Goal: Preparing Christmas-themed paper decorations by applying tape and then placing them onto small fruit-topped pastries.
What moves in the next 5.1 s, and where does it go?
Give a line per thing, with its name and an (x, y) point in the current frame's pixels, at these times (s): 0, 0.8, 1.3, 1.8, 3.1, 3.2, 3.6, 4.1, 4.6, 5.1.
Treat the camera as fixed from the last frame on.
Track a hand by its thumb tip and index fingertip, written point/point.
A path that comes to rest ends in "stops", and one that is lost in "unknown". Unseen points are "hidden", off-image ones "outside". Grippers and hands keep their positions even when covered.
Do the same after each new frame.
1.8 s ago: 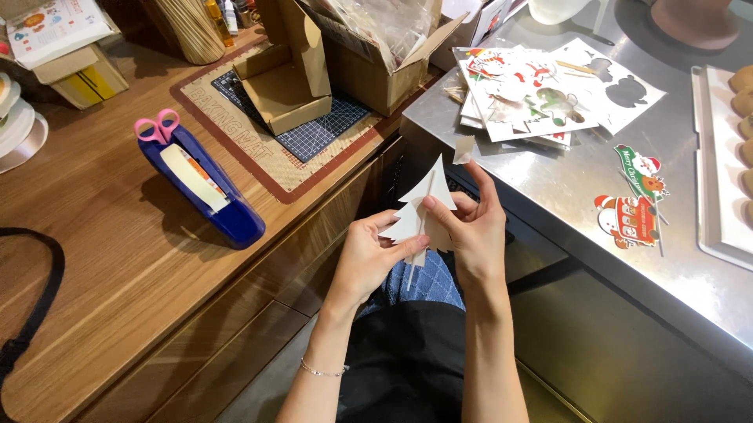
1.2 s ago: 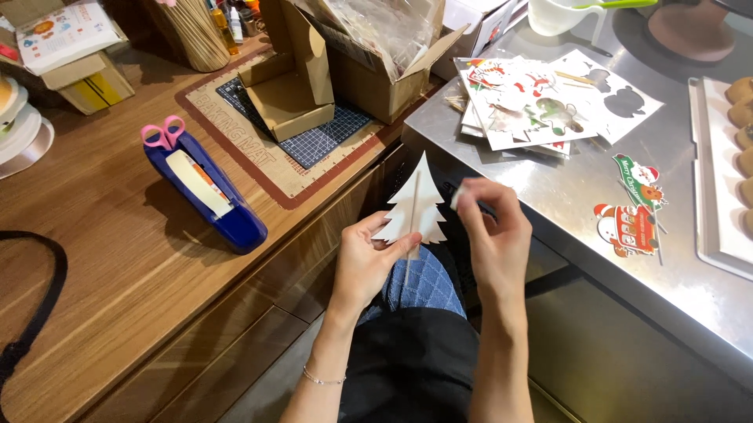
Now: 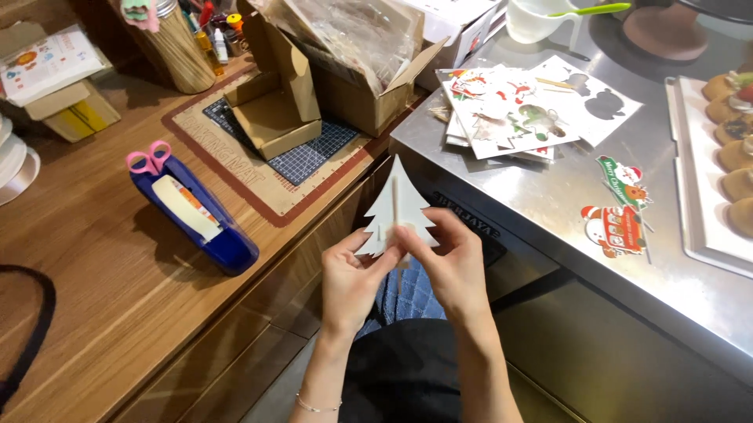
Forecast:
Christmas tree paper topper: (397, 214) (523, 207) (573, 202) (595, 190) outside outside outside outside outside outside
white tray of fruit-topped pastries: (720, 170) (720, 170) (720, 170) (720, 170) outside outside outside outside outside outside
red Christmas bus paper topper: (612, 229) (612, 229) (612, 229) (612, 229) (612, 229) (612, 229) (612, 229) (612, 229) (618, 207) (623, 186)
left hand: (410, 249)/(402, 229) (512, 219)/(513, 228) (568, 214)/(544, 205) (583, 207)/(574, 216) outside/(703, 188) outside/(697, 187) (733, 219)/(683, 189) (672, 267)/(645, 230) (618, 224)/(607, 187) (663, 165)/(659, 157)
right hand: (395, 229)/(408, 214) (528, 219)/(529, 235) (575, 225)/(579, 219) (587, 220)/(592, 209) outside outside outside outside outside outside

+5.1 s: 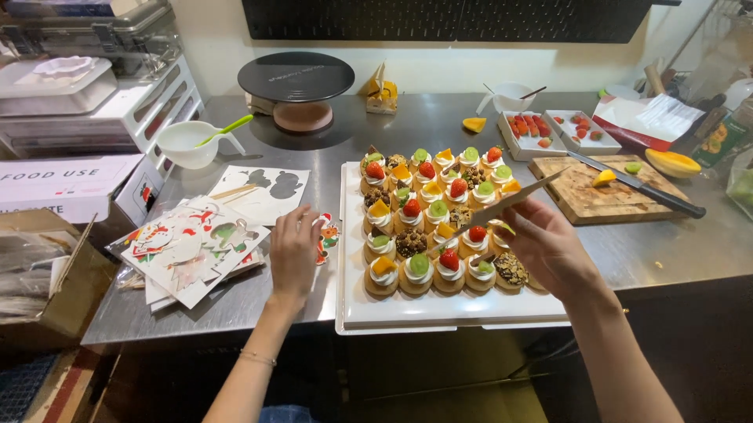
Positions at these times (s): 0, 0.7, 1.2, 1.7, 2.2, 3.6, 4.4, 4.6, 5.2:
Christmas tree paper topper: (504, 207) (444, 161) (415, 94) (404, 121) (402, 126) stops
red Christmas bus paper topper: (320, 244) (301, 253) stops
left hand: (322, 222)/(319, 217) (425, 210)/(426, 208) (316, 228)/(311, 215) (308, 260)/(302, 243) (308, 260)/(304, 245) (309, 260)/(306, 247) (292, 257)/(284, 245) (339, 286)/(326, 267) (380, 317)/(351, 267)
right hand: (508, 214)/(497, 198) (510, 120)/(453, 141) (421, 87)/(423, 81) (404, 116)/(410, 113) (403, 121)/(405, 118) (403, 135)/(402, 128) (432, 82)/(436, 66) (416, 251)/(417, 273) (437, 314)/(440, 319)

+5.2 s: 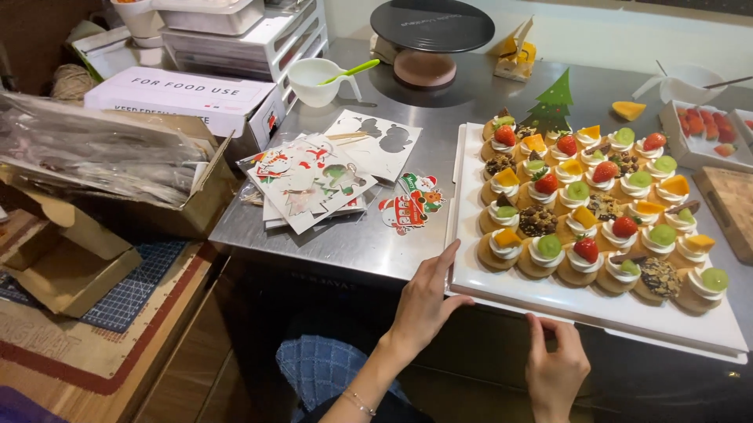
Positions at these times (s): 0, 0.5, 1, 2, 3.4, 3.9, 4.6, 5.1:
Santa Merry Christmas paper topper: (421, 190) (421, 190) (421, 190) (421, 190) (421, 246) (288, 291) (81, 362) (88, 357)
white tray of fruit-topped pastries: (592, 223) (567, 220) stops
thin white stick: hidden hidden hidden hidden (408, 199) (299, 278) outside (66, 415)
left hand: (473, 301)/(456, 242) (372, 237)/(378, 212) (367, 222)/(369, 219) (354, 230)/(357, 221) (400, 207)/(402, 208) (290, 217)/(294, 212) outside outside
right hand: (534, 317)/(537, 324) (446, 281)/(448, 281) (406, 205)/(413, 199) (388, 234)/(404, 216) (440, 257)/(435, 265) (382, 229)/(414, 203) (84, 374)/(103, 385) outside

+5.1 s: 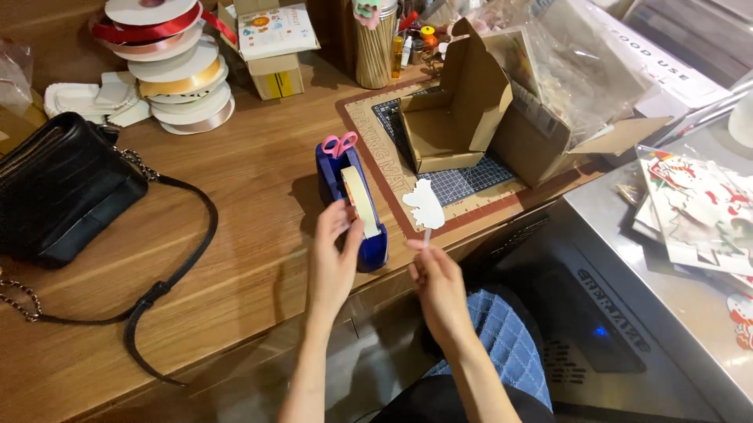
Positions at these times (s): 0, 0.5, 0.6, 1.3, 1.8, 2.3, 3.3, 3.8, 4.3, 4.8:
Santa Merry Christmas paper topper: (424, 204) (424, 204) (424, 204) (424, 204) (424, 204) (433, 235) (607, 291) (616, 295) (645, 346) (633, 334)
thin white stick: (426, 239) (403, 249) (404, 248) (398, 251) (480, 282) (512, 281) (595, 295) (601, 322) (635, 349) (612, 354)
small piece of tape: hidden hidden hidden (370, 248) (478, 262) (525, 272) (650, 280) (687, 308) (745, 306) outside
left hand: (360, 225)/(341, 205) (383, 223)/(376, 203) (386, 223)/(377, 204) (382, 227)/(380, 211) (464, 236)/(458, 225) (419, 264)/(439, 245) (624, 310)/(609, 311) (624, 310)/(605, 304) (658, 377)/(643, 363) (635, 357)/(625, 345)
right hand: (424, 251)/(408, 245) (368, 241)/(367, 247) (372, 241)/(369, 247) (369, 244)/(374, 255) (479, 290)/(473, 271) (514, 299)/(514, 278) (586, 320)/(624, 291) (642, 329)/(687, 309) (645, 345)/(727, 307) (672, 357)/(684, 364)

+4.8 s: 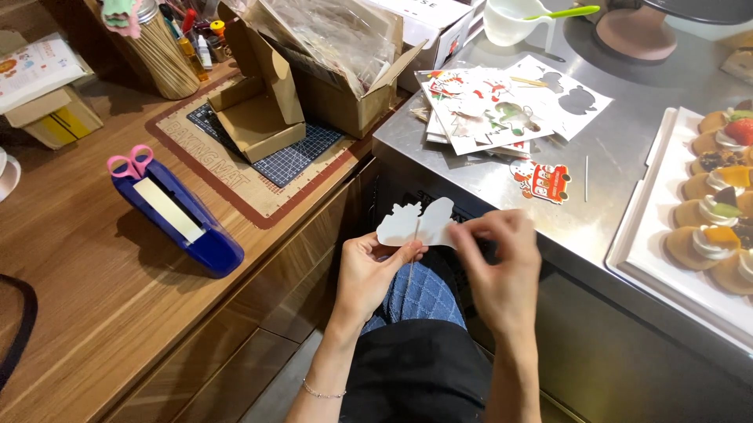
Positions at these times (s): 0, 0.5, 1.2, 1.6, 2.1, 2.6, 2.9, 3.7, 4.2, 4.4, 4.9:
Santa Merry Christmas paper topper: (418, 226) (423, 222) (426, 221) (425, 227) (364, 221) (66, 258) (9, 270) (244, 162) (210, 163) (205, 161) (142, 180)
pink-handled scissors: (131, 163) (131, 163) (131, 163) (131, 163) (131, 163) (131, 163) (147, 175) (342, 227) (255, 206) (243, 203) (216, 214)
thin white stick: (414, 249) (419, 242) (421, 260) (421, 257) (371, 250) (121, 268) (79, 251) (295, 159) (247, 164) (240, 164) (183, 179)
small piece of tape: (526, 216) (420, 231) (420, 223) hidden hidden hidden hidden hidden hidden hidden hidden
left hand: (427, 243)/(422, 237) (425, 241)/(426, 238) (429, 232)/(429, 227) (421, 222)/(422, 229) (357, 229)/(362, 222) (78, 263)/(74, 256) (44, 260)/(39, 268) (276, 162)/(267, 158) (232, 160)/(226, 166) (225, 158)/(219, 164) (164, 177)/(156, 184)
right hand: (448, 230)/(459, 231) (423, 230)/(436, 235) (420, 226)/(435, 215) (425, 222)/(492, 188) (369, 215)/(406, 176) (123, 142)/(125, 130) (117, 159)/(148, 159) (328, 220)/(324, 216) (236, 195)/(250, 223) (224, 194)/(239, 219) (195, 200)/(212, 231)

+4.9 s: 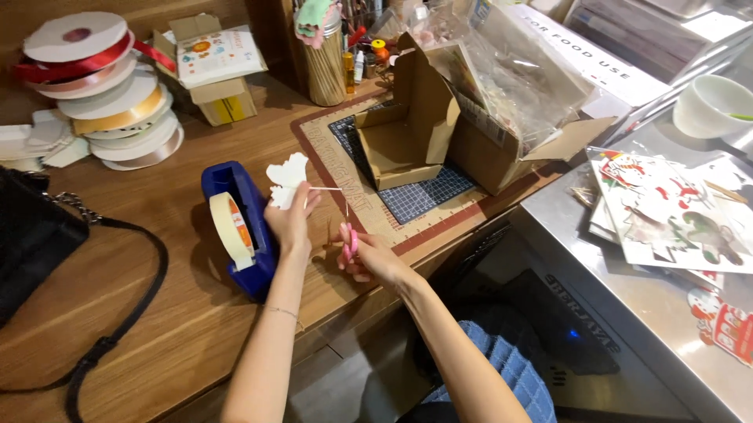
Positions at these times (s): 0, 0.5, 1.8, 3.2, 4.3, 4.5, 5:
Santa Merry Christmas paper topper: (287, 180) (287, 197) (483, 256) outside outside outside outside
pink-handled scissors: (349, 239) (332, 236) (394, 245) hidden hidden hidden hidden
thin white stick: (320, 188) (320, 201) (444, 278) hidden hidden hidden hidden
left hand: (307, 183)/(296, 185) (305, 198)/(296, 202) (472, 266)/(480, 273) (585, 411)/(585, 390) (527, 401)/(534, 385) stops
right hand: (336, 220)/(337, 251) (315, 224)/(324, 250) (560, 237)/(485, 239) outside outside outside outside

